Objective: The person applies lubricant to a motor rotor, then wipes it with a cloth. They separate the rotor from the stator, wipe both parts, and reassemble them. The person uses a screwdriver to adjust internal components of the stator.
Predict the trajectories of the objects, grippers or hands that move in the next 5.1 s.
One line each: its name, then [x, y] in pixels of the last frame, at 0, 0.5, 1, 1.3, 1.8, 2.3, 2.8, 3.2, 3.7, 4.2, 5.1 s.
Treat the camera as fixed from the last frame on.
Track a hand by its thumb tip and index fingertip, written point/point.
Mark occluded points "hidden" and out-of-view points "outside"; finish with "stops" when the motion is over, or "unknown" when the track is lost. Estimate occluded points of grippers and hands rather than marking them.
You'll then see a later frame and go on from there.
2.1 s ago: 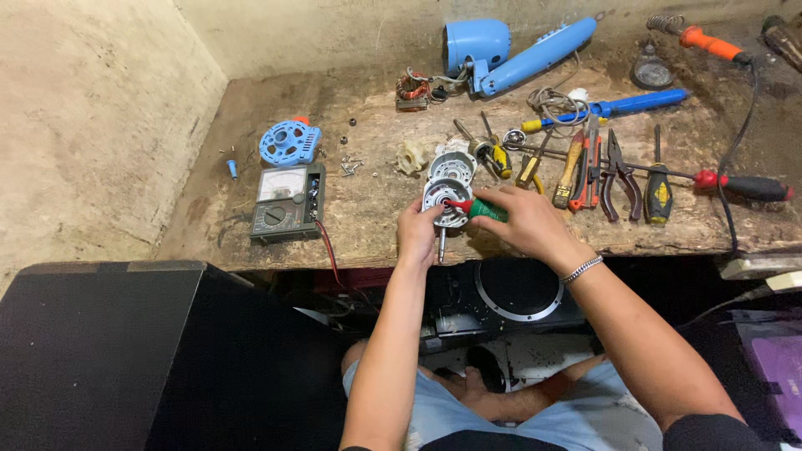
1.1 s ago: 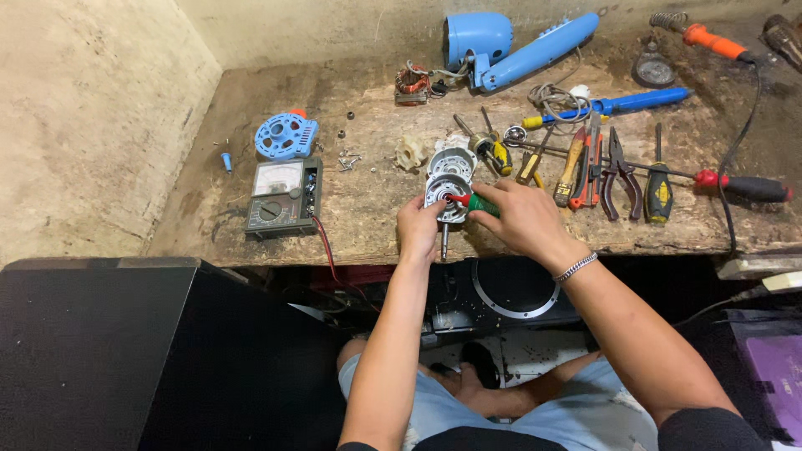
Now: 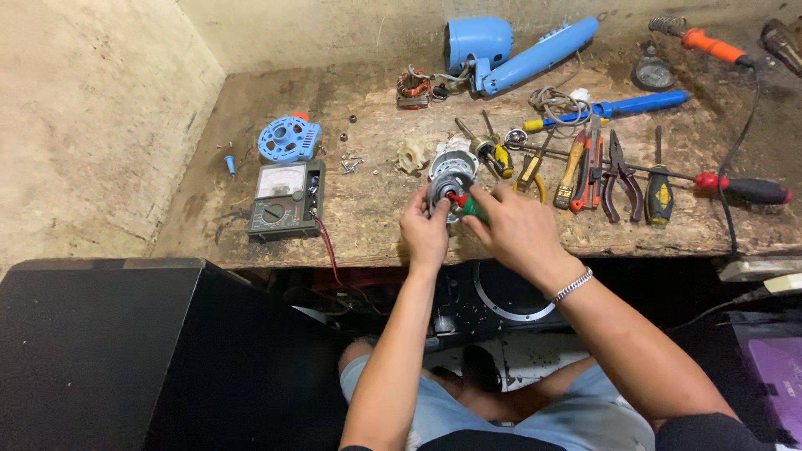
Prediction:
green oil bottle with red nozzle: [472, 207] [479, 212] [490, 211] [519, 172] [480, 87] [458, 94] stops
metal motor end cover with side pin: [447, 195] [457, 197] [452, 198] [434, 198] [443, 198] [442, 200] [440, 200] [440, 202] [440, 189] [429, 178] [477, 177]
motor rotor with steel shaft: [482, 149] [482, 149] [482, 149] [482, 149] [482, 149] [482, 149] [478, 144] [479, 141] [504, 163] [484, 181] [486, 190]
left hand: [447, 201]/[434, 185] [454, 206]/[441, 186] [448, 203]/[433, 188] [433, 201]/[422, 191] [439, 202]/[434, 192] [439, 203]/[428, 193] [437, 206]/[425, 195] [437, 207]/[424, 196] [442, 197]/[428, 187] [428, 186]/[411, 176] [477, 205]/[477, 164]
right hand: [468, 221]/[472, 192] [474, 226]/[481, 198] [482, 221]/[487, 194] [505, 182]/[514, 148] [468, 92]/[481, 65] [469, 117]/[492, 117] [469, 144]/[493, 142] [470, 141]/[484, 129] [496, 185]/[493, 153] [487, 206]/[485, 179] [497, 178]/[485, 176]

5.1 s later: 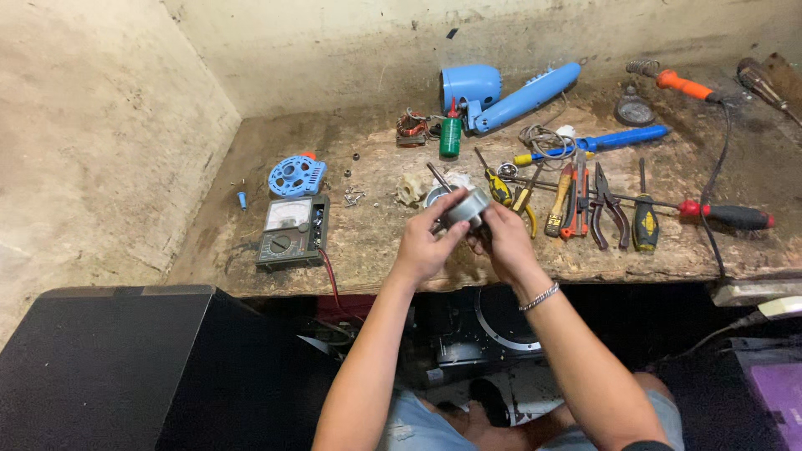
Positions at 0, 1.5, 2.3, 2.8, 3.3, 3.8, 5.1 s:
metal motor end cover with side pin: [465, 208] [441, 224] [442, 226] [441, 213] [429, 220] [427, 219] [412, 217]
motor rotor with steel shaft: [474, 219] [437, 214] [441, 218] [423, 214] [425, 238] [421, 242] [395, 225]
left hand: [466, 233]/[465, 196] [417, 211]/[432, 208] [422, 213]/[434, 210] [413, 216]/[435, 220] [404, 205]/[436, 206] [399, 210]/[438, 209] [412, 208]/[416, 217]
right hand: [486, 209]/[475, 207] [442, 186]/[448, 185] [431, 184]/[451, 191] [456, 207]/[452, 225] [441, 208]/[452, 207] [436, 200]/[462, 203] [457, 217]/[466, 215]

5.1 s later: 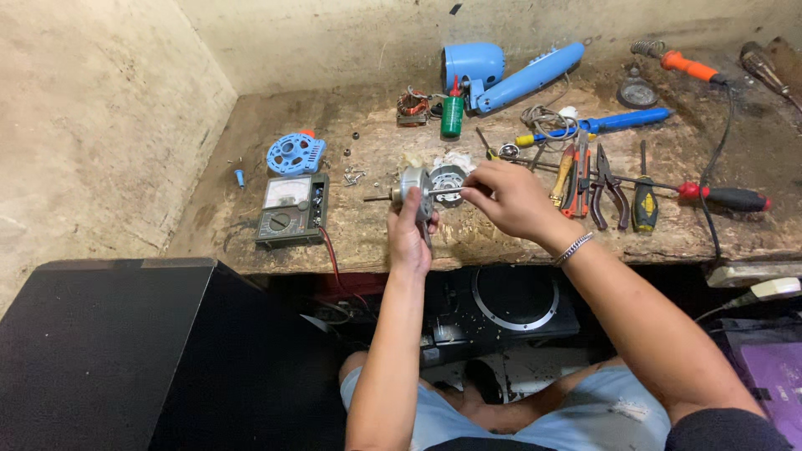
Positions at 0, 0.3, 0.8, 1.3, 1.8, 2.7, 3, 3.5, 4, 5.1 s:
metal motor end cover with side pin: [415, 192] [426, 186] [431, 200] [443, 196] [442, 195] [442, 196] [438, 200] [438, 199] [428, 198] [438, 198]
motor rotor with steel shaft: [400, 197] [409, 191] [416, 203] [433, 223] stops
left hand: [415, 183]/[419, 192] [439, 185]/[421, 192] [422, 187]/[442, 203] [442, 237]/[433, 223] [446, 215]/[431, 214] [445, 219]/[433, 211] [444, 214]/[431, 211] [448, 216]/[430, 209] [438, 215]/[426, 212] [443, 220]/[430, 211]
right hand: [460, 192]/[469, 191] [468, 199]/[473, 210] [469, 185]/[476, 201] [439, 165]/[462, 174] [455, 197]/[470, 190] [471, 183]/[440, 148] [470, 199]/[445, 173] [480, 179]/[462, 146] [482, 166]/[472, 149] [469, 183]/[450, 149]

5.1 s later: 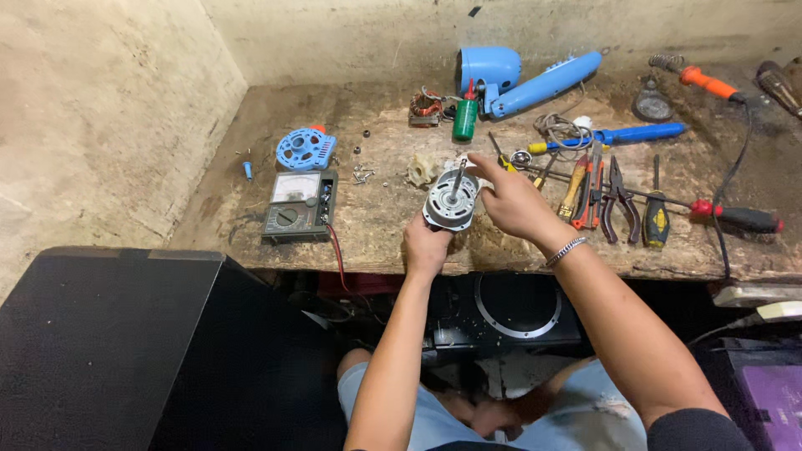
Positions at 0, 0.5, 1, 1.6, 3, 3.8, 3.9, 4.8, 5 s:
metal motor end cover with side pin: [451, 203] [454, 205] [448, 203] [453, 204] [453, 203] [447, 204] [446, 204] [477, 188] [475, 179]
motor rotor with steel shaft: [444, 222] [448, 224] [443, 224] [447, 224] [444, 224] [442, 224] [441, 225] [458, 189] [457, 177]
left hand: [455, 226]/[442, 215] [457, 225]/[446, 217] [469, 216]/[456, 208] [459, 229]/[446, 218] [459, 227]/[445, 218] [452, 225]/[444, 219] [453, 228]/[444, 218] [460, 214]/[449, 172] [490, 199]/[483, 192]
right hand: [485, 191]/[467, 154] [491, 182]/[483, 143] [485, 193]/[469, 151] [494, 189]/[478, 147] [478, 202]/[463, 166] [483, 189]/[475, 163] [478, 188]/[480, 145] [508, 177]/[513, 207] [502, 174]/[504, 203]

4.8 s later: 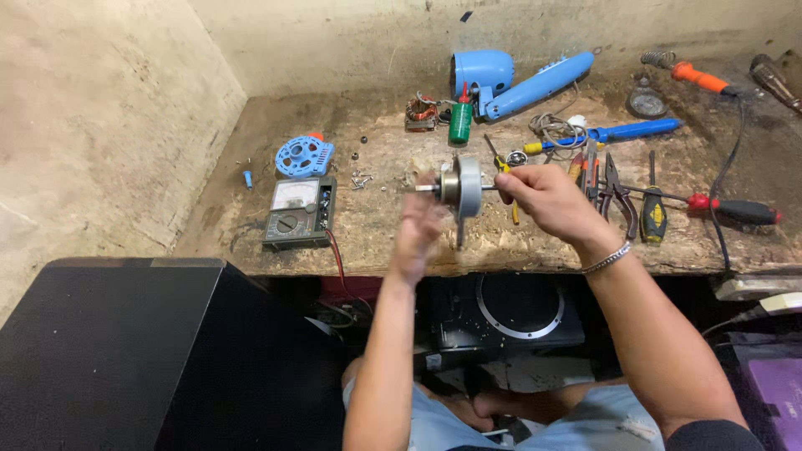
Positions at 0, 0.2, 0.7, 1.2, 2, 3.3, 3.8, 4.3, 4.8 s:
metal motor end cover with side pin: [469, 187] [467, 177] [482, 193] [475, 189] [453, 204] [402, 204] [408, 200] [396, 179] [392, 186]
motor rotor with steel shaft: [450, 188] [449, 176] [470, 187] [456, 186] [449, 203] [413, 197] [420, 195] [406, 184] [399, 188]
left hand: [451, 212]/[441, 172] [482, 196]/[475, 191] [508, 225]/[462, 178] [495, 218]/[458, 183] [459, 202]/[441, 195] [387, 192]/[403, 193] [414, 195]/[402, 189] [398, 172]/[379, 168] [475, 205]/[472, 182]
right hand: [499, 175]/[505, 204] [493, 172]/[496, 201] [504, 190]/[504, 208] [502, 194]/[496, 206] [497, 194]/[494, 183] [514, 173]/[523, 146] [472, 206]/[474, 187] [481, 202]/[482, 183] [490, 202]/[489, 185]

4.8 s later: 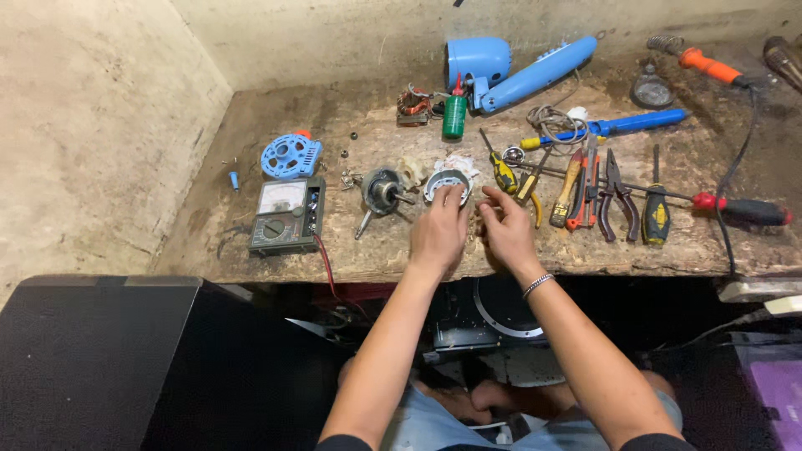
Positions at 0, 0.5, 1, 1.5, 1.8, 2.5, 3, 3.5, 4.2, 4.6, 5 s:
round metal motor end cover: [447, 187] [476, 203] [464, 215] [464, 216] [448, 212] [446, 206] [442, 210] [448, 207] [460, 214] [459, 219] [449, 223]
stained white cloth: [456, 164] [456, 164] [456, 164] [456, 164] [456, 164] [451, 165] [466, 186] [458, 221] [482, 192] [476, 192] [439, 213]
left hand: [467, 212]/[464, 188] [448, 197]/[448, 192] [455, 212]/[445, 207] [448, 205]/[451, 211] [437, 206]/[437, 208] [446, 215]/[427, 204] [445, 215]/[426, 204] [451, 218]/[435, 203] [468, 229]/[453, 208] [469, 229]/[454, 213] [459, 228]/[446, 210]
right hand: [484, 207]/[483, 188] [508, 197]/[505, 178] [478, 206]/[481, 190] [491, 207]/[481, 194] [469, 215]/[479, 224] [460, 171]/[454, 154] [464, 207]/[467, 208] [458, 228]/[465, 228] [468, 191]/[472, 188] [474, 200]/[469, 197] [454, 221]/[437, 217]

